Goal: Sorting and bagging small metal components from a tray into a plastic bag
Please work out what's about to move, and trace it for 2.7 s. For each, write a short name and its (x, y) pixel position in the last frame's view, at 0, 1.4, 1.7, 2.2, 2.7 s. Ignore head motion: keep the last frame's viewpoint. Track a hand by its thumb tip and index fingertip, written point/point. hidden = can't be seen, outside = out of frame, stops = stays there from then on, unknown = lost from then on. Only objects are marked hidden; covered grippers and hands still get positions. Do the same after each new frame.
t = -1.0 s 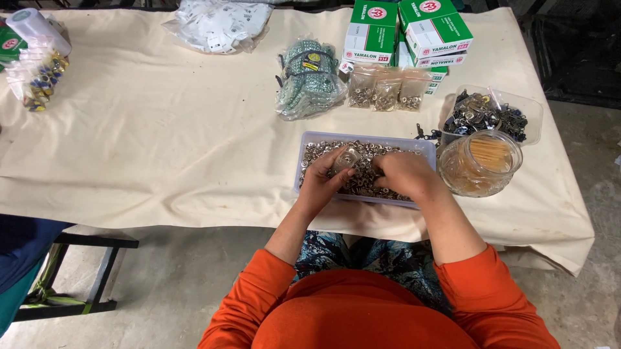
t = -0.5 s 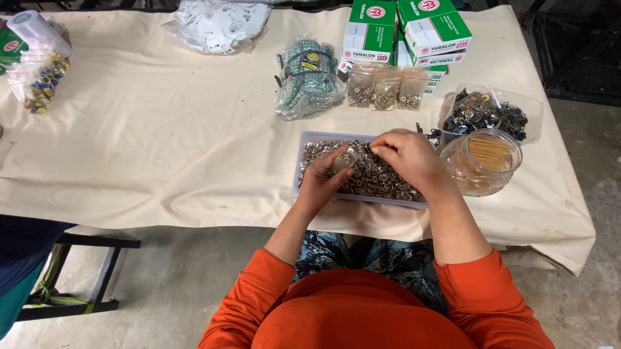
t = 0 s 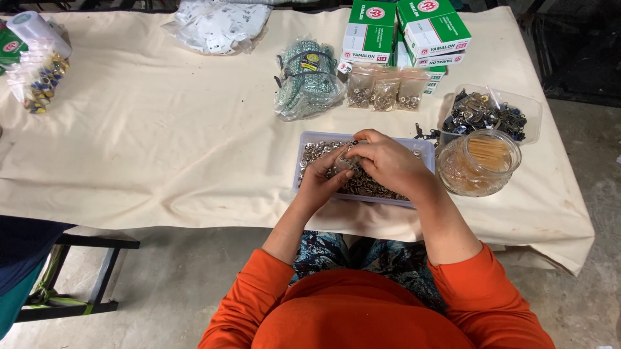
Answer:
small clear plastic bag of metal components: (344, 162) (387, 89) (370, 87) (367, 85) (375, 86)
left hand: (355, 173)/(349, 146) (357, 192)/(349, 164) stops
right hand: (364, 161)/(351, 160) (402, 92)/(401, 88) (375, 89)/(372, 89) (364, 95)/(380, 75) (357, 117)/(356, 111)

